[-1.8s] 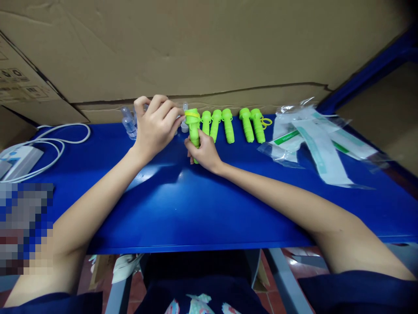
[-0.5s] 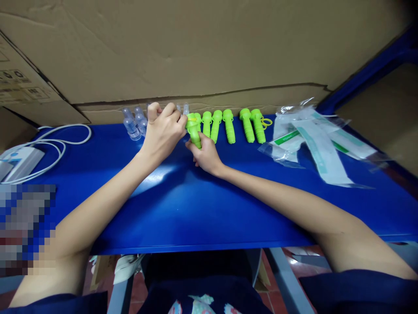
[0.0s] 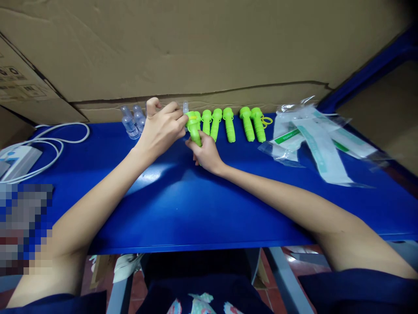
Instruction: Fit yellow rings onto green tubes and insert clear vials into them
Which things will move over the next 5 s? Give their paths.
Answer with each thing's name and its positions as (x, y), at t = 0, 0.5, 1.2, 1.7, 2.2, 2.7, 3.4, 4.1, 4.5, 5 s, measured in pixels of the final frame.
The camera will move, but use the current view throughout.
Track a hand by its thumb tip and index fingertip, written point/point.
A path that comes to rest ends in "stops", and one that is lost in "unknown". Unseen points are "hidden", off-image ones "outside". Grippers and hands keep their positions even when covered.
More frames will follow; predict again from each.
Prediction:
green tube: (195, 132) (196, 130) (199, 133) (197, 136) (192, 147) stops
yellow ring: (192, 119) (194, 115) (198, 113) (194, 118) (191, 122) (189, 129) stops
left hand: (187, 122)/(182, 132) (185, 120)/(185, 126) (187, 118)/(192, 112) (186, 115)/(183, 116) (184, 120)/(187, 127) (182, 127)/(187, 135) (179, 124)/(179, 129) (178, 129)/(183, 133) (180, 129)/(180, 134) (180, 131)/(178, 133)
right hand: (185, 142)/(191, 144) (186, 139)/(191, 140) (187, 126)/(191, 132) (183, 130)/(187, 137) (181, 131)/(184, 141) (179, 134)/(183, 144) (177, 133)/(183, 144) (175, 134)/(183, 144) (177, 133)/(184, 145) (178, 132)/(184, 143)

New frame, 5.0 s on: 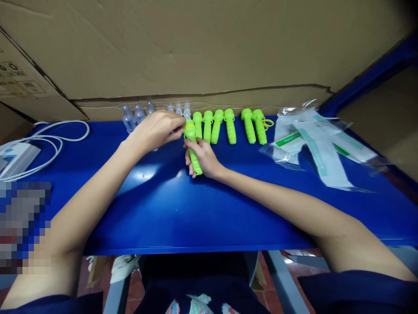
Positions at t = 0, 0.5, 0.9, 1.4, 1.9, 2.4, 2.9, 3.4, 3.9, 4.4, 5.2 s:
green tube: (193, 149) (196, 144) (195, 144) (194, 145) (195, 144) stops
yellow ring: (189, 126) (197, 125) (198, 124) (197, 123) (197, 121) (197, 119) (197, 121) (196, 121) (195, 123) (195, 124) (198, 124)
left hand: (181, 131)/(179, 134) (193, 127)/(191, 124) (195, 126)/(195, 124) (194, 126)/(196, 124) (194, 124)/(194, 118) (196, 125)/(189, 117) (192, 122)/(186, 120) (189, 124)/(186, 124) (185, 124)/(184, 125) (186, 129)/(185, 128) (203, 121)/(184, 126)
right hand: (179, 132)/(185, 144) (180, 133)/(190, 140) stops

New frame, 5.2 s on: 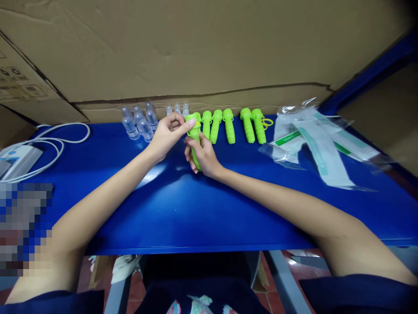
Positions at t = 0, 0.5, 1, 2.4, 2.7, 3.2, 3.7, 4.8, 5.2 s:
left hand: (201, 121)/(182, 127) (197, 124)/(183, 125) (197, 126)/(186, 121) (193, 123)/(197, 124) (192, 124)/(198, 126) (191, 123)/(199, 125) (191, 123)/(199, 123) (190, 114)/(195, 127) (189, 116)/(193, 127)
right hand: (181, 134)/(188, 139) (183, 133)/(189, 139) (181, 135)/(189, 141) (191, 128)/(187, 138) (194, 129)/(189, 140) stops

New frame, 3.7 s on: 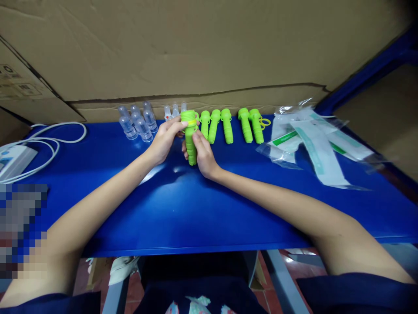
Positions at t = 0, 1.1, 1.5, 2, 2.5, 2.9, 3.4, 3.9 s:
left hand: (189, 123)/(197, 123) (187, 114)/(193, 127) (187, 116)/(191, 127) (194, 124)/(195, 126) (191, 120)/(197, 125) (189, 121)/(200, 122) (180, 119)/(196, 118) (190, 120)/(200, 122)
right hand: (192, 130)/(187, 141) (192, 129)/(182, 141) (193, 128)/(182, 143) (196, 125)/(183, 141) (194, 128)/(186, 143) (191, 131)/(185, 142) (187, 135)/(182, 142) (179, 136)/(184, 139)

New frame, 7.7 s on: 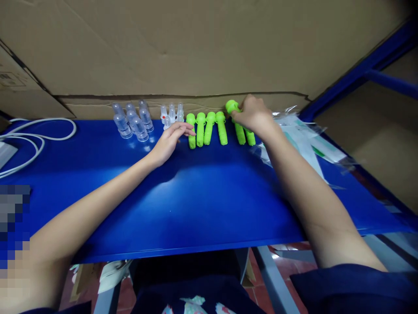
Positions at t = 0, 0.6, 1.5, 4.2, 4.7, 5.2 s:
green tube: (236, 119) (232, 129) (233, 121) stops
yellow ring: (233, 110) (229, 120) hidden (230, 119) stops
green tube: (209, 128) (209, 128) (209, 127) (187, 144) (189, 144) (192, 150)
yellow ring: (256, 127) (256, 127) (256, 127) hidden (228, 111) (201, 126)
left hand: (185, 126)/(193, 129) (186, 129)/(194, 135) (188, 131)/(195, 138) (201, 137)/(195, 140) (199, 135)/(196, 140) (205, 141)/(200, 147)
right hand: (233, 116)/(239, 110) (235, 117)/(237, 117) (208, 130)/(214, 135) unknown

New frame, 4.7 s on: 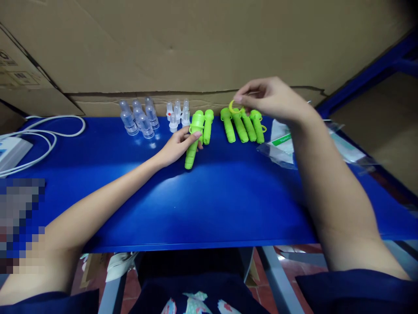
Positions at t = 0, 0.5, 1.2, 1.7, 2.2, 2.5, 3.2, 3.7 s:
green tube: (194, 140) (199, 147) stops
yellow ring: (235, 106) (207, 122) (206, 130) (208, 128) stops
left hand: (204, 132)/(201, 137) (211, 138)/(205, 144) (142, 155)/(137, 146) (62, 185)/(37, 174) (27, 207)/outside (24, 200)/outside (41, 181)/(35, 177) (96, 157)/(89, 146)
right hand: (237, 102)/(235, 105) (201, 118)/(204, 123) (200, 127)/(202, 133) (202, 123)/(204, 132) (200, 122)/(205, 130) (203, 122)/(205, 130) stops

